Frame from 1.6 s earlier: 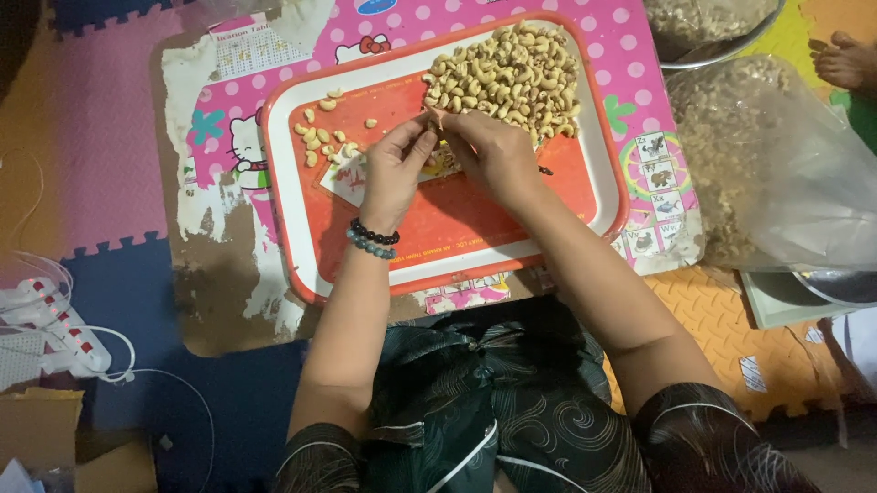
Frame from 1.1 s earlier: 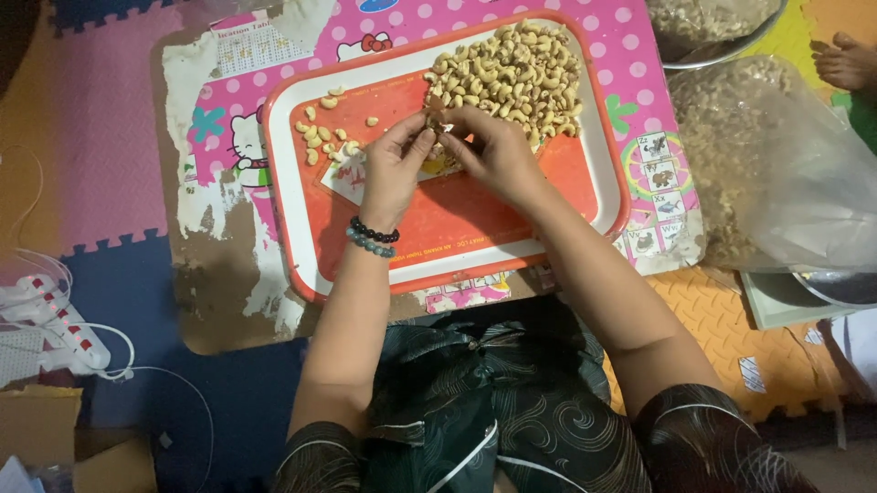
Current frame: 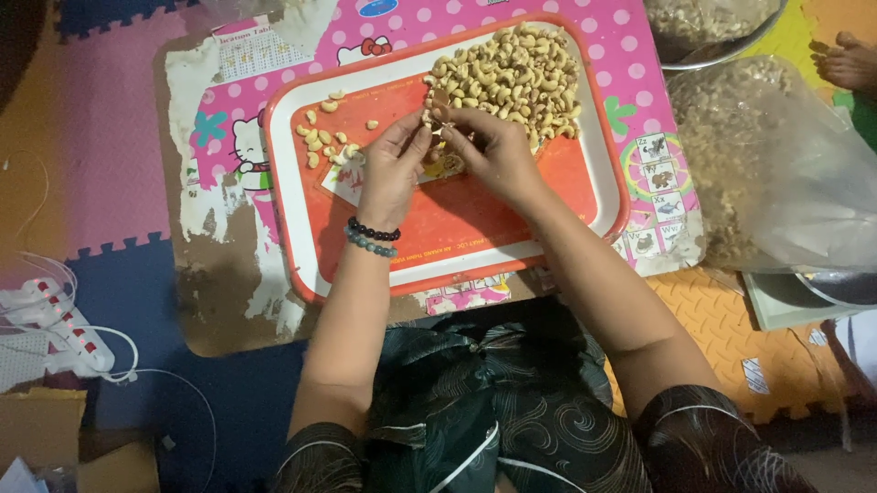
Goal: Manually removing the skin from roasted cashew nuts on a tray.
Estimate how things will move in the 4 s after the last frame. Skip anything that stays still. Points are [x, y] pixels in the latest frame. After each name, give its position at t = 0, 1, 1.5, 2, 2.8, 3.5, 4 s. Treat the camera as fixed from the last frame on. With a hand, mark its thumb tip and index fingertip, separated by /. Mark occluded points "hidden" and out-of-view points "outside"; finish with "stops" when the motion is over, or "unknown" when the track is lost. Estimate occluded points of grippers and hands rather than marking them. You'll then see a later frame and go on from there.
small peeling knife: [463, 133] [462, 134] [462, 132] [465, 136] [445, 135] [446, 134] [454, 142]
left hand: [430, 125]/[430, 109] [437, 132]/[434, 118] [414, 119]/[418, 114] [429, 134]/[422, 112] [431, 142]/[429, 137] [436, 140]/[434, 137] [431, 140]/[427, 134]

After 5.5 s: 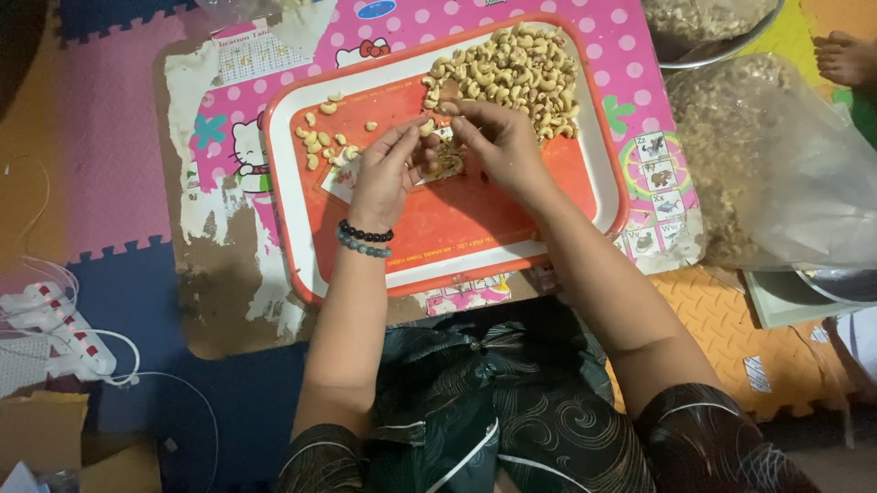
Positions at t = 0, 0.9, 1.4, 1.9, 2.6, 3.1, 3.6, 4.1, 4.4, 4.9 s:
small peeling knife: [480, 129] [535, 143] [587, 204] [573, 211] [473, 98] [466, 111] [477, 113] [532, 86] [548, 71] [468, 116]
cashew nut: [426, 129] [361, 125] [324, 122] [324, 122] [324, 122] [324, 122] [324, 122] hidden hidden hidden
cashew nut: hidden hidden hidden [434, 134] [441, 114] [423, 118] [407, 124] hidden hidden hidden
left hand: [414, 127]/[426, 122] [417, 141]/[420, 129] [455, 156]/[455, 140] [422, 129]/[434, 124] [438, 141]/[433, 111] [420, 132]/[421, 107] [408, 127]/[419, 112] [362, 139]/[368, 124] [476, 158]/[471, 153] [412, 126]/[416, 110]
right hand: [451, 119]/[444, 107] [517, 160]/[508, 96] [537, 201]/[528, 173] [549, 237]/[543, 194] [441, 116]/[452, 53] [437, 125]/[444, 62] [451, 140]/[449, 82] [501, 105]/[509, 53] [515, 73]/[535, 27] [449, 123]/[452, 112]

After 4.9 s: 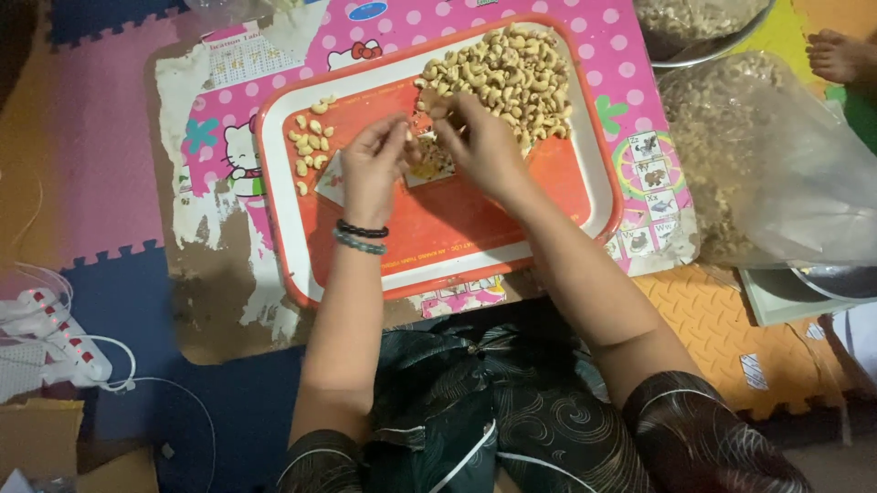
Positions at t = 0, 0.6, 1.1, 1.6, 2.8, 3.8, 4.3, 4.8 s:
small peeling knife: [456, 120] [457, 131] [455, 132] [496, 90] [449, 131] [448, 133] [440, 135] [440, 134]
left hand: [402, 131]/[406, 115] [405, 129]/[400, 109] [413, 131]/[397, 109] [379, 130]/[369, 107] [412, 132]/[402, 117] [417, 135]/[408, 125] [420, 141]/[412, 131] [419, 143]/[412, 130]
right hand: [438, 127]/[441, 117] [428, 127]/[420, 105] [426, 131]/[420, 110] [479, 95]/[482, 47] [428, 134]/[421, 111] [432, 135]/[423, 117] [435, 132]/[421, 123] [437, 136]/[425, 129]

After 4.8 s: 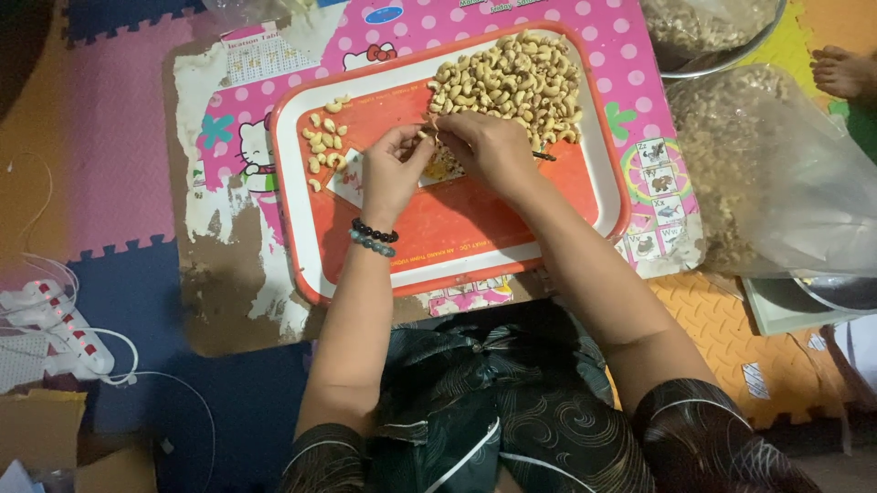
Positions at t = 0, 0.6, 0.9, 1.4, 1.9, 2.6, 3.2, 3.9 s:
left hand: [430, 143]/[423, 130] [418, 130]/[413, 113] [417, 128]/[414, 112] [412, 124]/[413, 111] [426, 131]/[425, 110] [419, 133]/[420, 111] [412, 122]/[415, 106] [423, 128]/[414, 106]
right hand: [449, 136]/[437, 128] [443, 142]/[432, 125] [446, 147]/[434, 131] [439, 136]/[429, 126] [432, 133]/[428, 112] [437, 136]/[429, 115] [439, 129]/[434, 106] [438, 132]/[430, 113]

